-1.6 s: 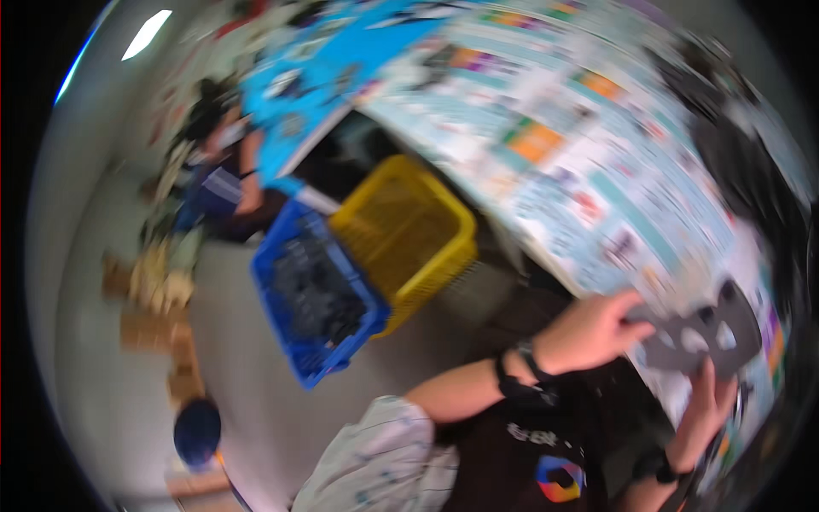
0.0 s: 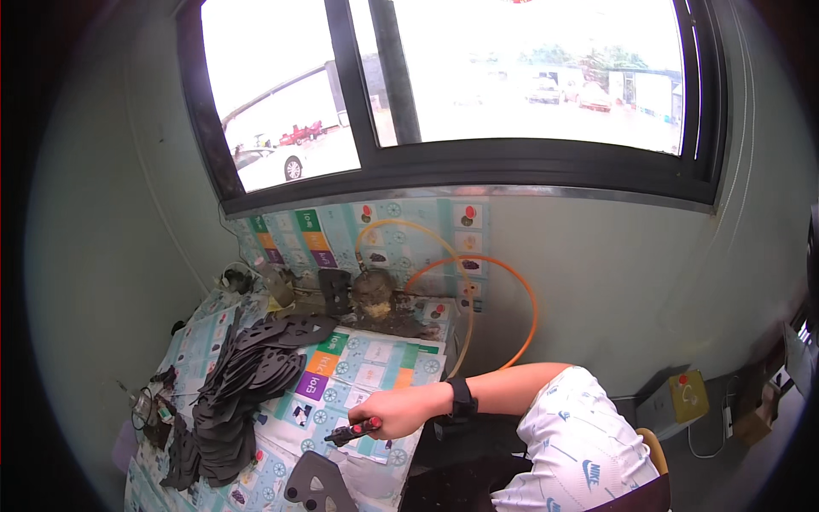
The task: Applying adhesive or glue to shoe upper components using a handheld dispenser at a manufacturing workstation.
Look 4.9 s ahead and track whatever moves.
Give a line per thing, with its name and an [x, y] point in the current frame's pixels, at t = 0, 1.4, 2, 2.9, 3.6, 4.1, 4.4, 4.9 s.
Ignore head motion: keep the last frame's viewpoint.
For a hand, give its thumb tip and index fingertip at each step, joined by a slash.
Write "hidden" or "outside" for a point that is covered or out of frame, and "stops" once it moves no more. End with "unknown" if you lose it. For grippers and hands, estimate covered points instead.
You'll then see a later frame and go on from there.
gray shoe upper piece with cutouts: [320, 486] [320, 510] stops
black and red glue spray gun: [354, 431] [356, 497] [362, 478] [341, 465] [324, 456] [315, 458] [313, 466] [322, 468]
right hand: [376, 430]/[363, 429] [374, 504]/[361, 501] [383, 488]/[360, 480] [361, 478]/[351, 472] [345, 465]/[335, 465] [336, 467]/[326, 467] [334, 477]/[324, 475] [340, 480]/[330, 475]

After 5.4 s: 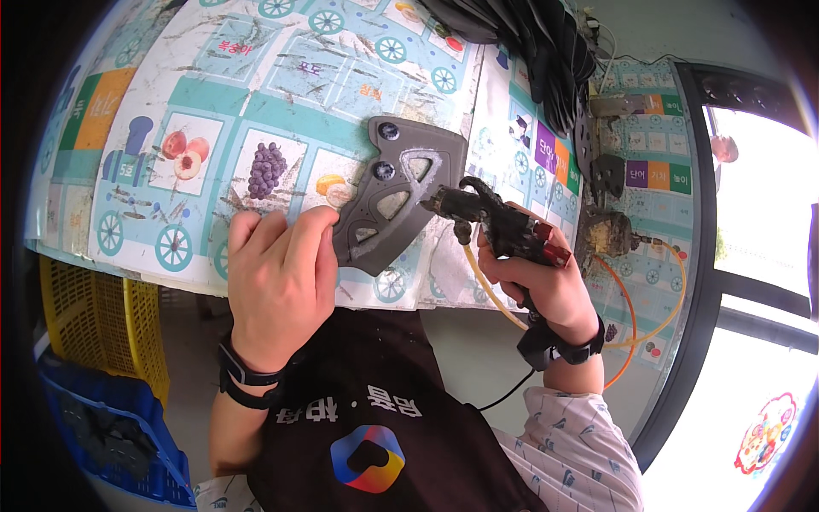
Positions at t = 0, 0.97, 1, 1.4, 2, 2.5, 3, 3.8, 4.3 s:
gray shoe upper piece with cutouts: [406, 186] [407, 185] [407, 186] [406, 185] [377, 176] [87, 156] hidden hidden hidden
black and red glue spray gun: [504, 228] [476, 250] [478, 251] [474, 251] [484, 282] [522, 192] [526, 193] [519, 192] [516, 192]
left hand: [321, 229]/[330, 216] [324, 230]/[335, 216] [324, 229]/[335, 216] [323, 228]/[333, 215] [315, 240]/[318, 223] [69, 297]/[61, 268] unknown
right hand: [489, 265]/[483, 224] [467, 291]/[461, 238] [468, 292]/[465, 235] [462, 297]/[460, 239] [484, 337]/[472, 276] [526, 229]/[540, 201] [487, 236]/[510, 232] [494, 222]/[499, 223] [484, 220]/[491, 219]

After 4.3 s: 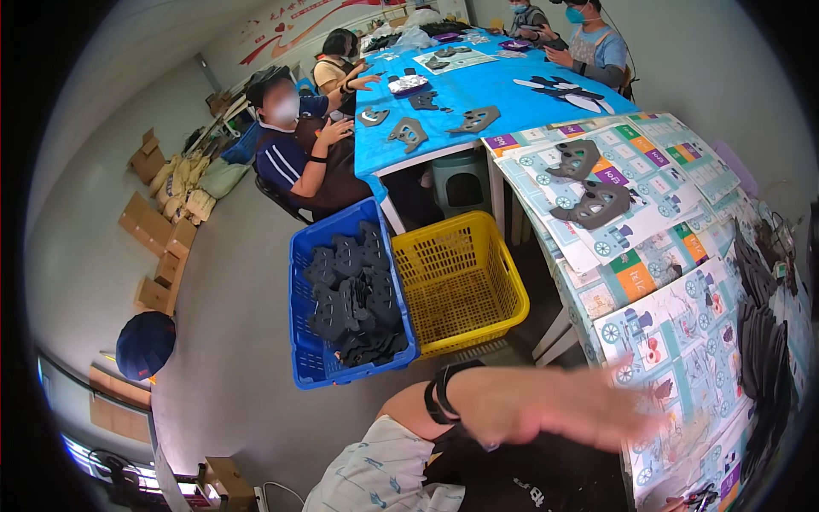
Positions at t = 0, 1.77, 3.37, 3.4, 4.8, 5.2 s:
left hand: [493, 442]/[636, 437] [591, 403]/[622, 361] [586, 408]/[617, 366] [586, 409]/[616, 366] [570, 414]/[583, 380] [578, 433]/[580, 423]
right hand: [677, 500]/[679, 502] [675, 502]/[679, 503] [675, 500]/[669, 506] [675, 499]/[668, 505] [677, 505]/outside [675, 505]/outside

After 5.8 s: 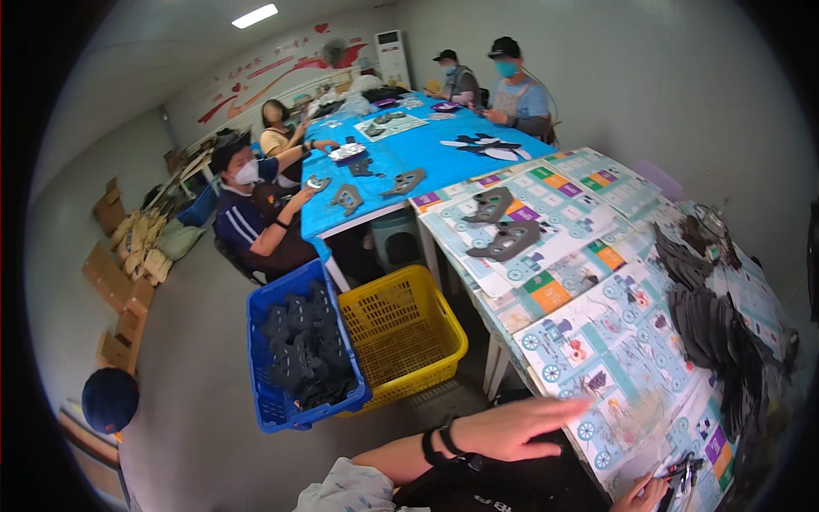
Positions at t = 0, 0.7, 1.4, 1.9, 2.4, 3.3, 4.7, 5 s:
left hand: [557, 448]/[585, 413] [140, 243]/[132, 233] [263, 319]/[250, 300] [162, 269]/[151, 252] [489, 462]/[542, 432] [525, 405]/[546, 391] [510, 367]/[540, 365] [538, 442]/[534, 371]
right hand: [653, 472]/[644, 483] [650, 467]/[642, 481] [650, 468]/[640, 485] [645, 475]/[641, 484] outside/[571, 504] [624, 471]/[620, 467] [680, 462]/[672, 451] [657, 453]/[700, 450]

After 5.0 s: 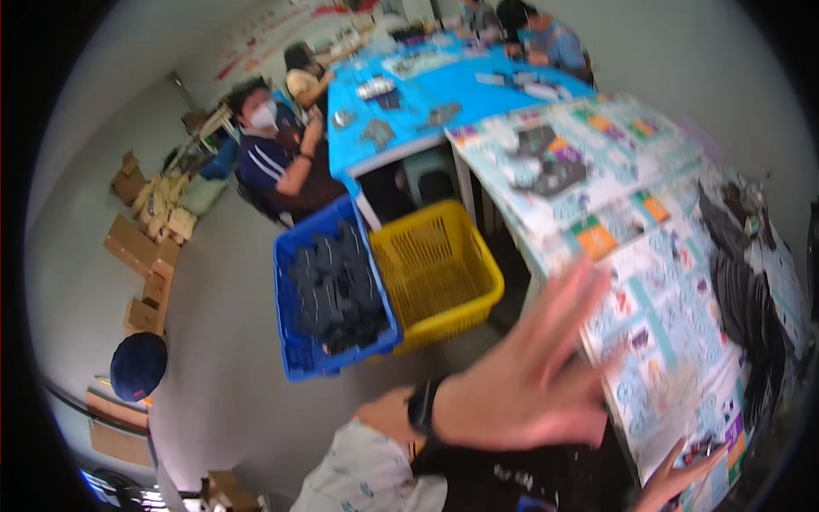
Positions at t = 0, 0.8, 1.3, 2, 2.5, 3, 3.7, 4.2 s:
black and red glue spray gun: [701, 453] [701, 453] [701, 453] [701, 453] [702, 465] [698, 441] [673, 421] [671, 417]
gray shoe upper piece with cutouts: hidden hidden hidden [671, 379] [681, 398] stops
left hand: [607, 411]/[621, 328] [672, 291]/[670, 243] [763, 308]/[745, 312] [648, 356]/[649, 338] [647, 370]/[651, 366] [643, 384]/[652, 381] stops
right hand: [688, 437]/[726, 444] [674, 478]/[683, 474] [656, 481]/[665, 476] [676, 491]/[704, 477] [684, 491]/[709, 466] [676, 474]/[687, 448] [656, 453]/[661, 437] [655, 448]/[660, 431]

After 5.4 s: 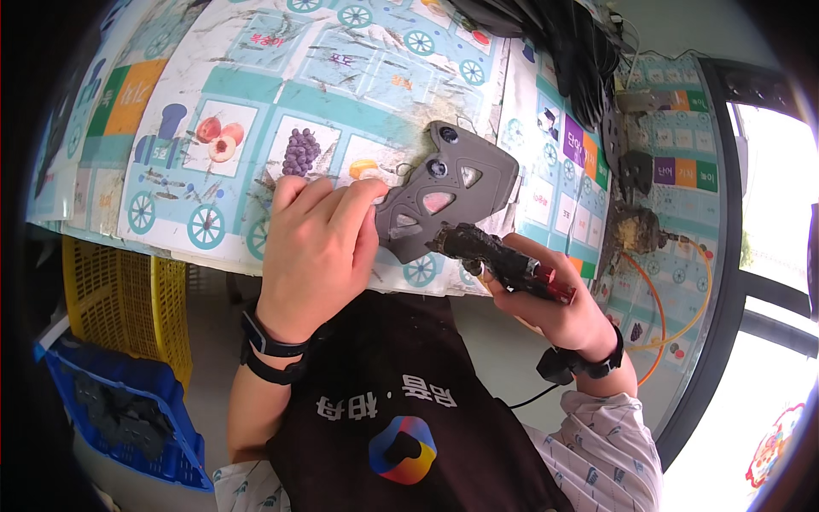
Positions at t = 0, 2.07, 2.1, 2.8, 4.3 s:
black and red glue spray gun: [503, 262] [552, 212] [552, 212] [540, 224] [506, 258]
right hand: [502, 298]/[496, 273] [534, 245]/[532, 207] [533, 244]/[532, 205] [526, 261]/[521, 231] [507, 296]/[501, 273]

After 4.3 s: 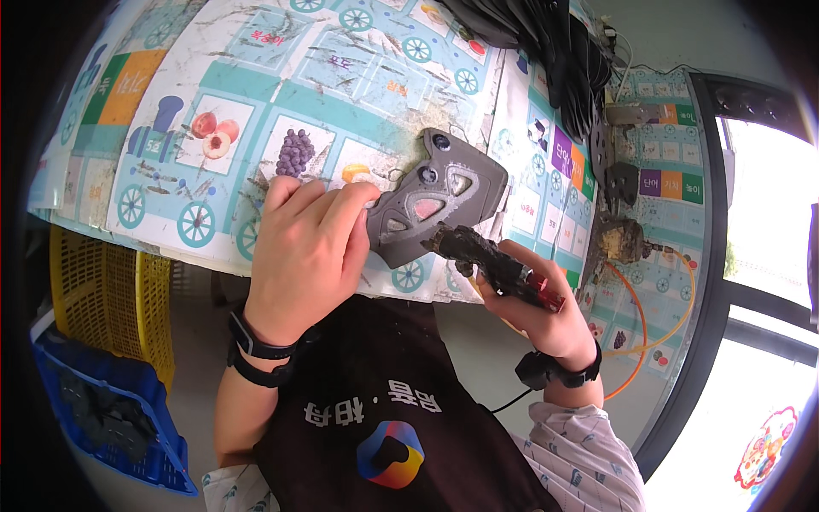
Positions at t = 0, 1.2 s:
black and red glue spray gun: [495, 265] [554, 211]
gray shoe upper piece with cutouts: [443, 196] [431, 217]
left hand: [353, 212]/[371, 197] [349, 210]/[352, 185]
right hand: [494, 303]/[488, 280] [551, 245]/[562, 209]

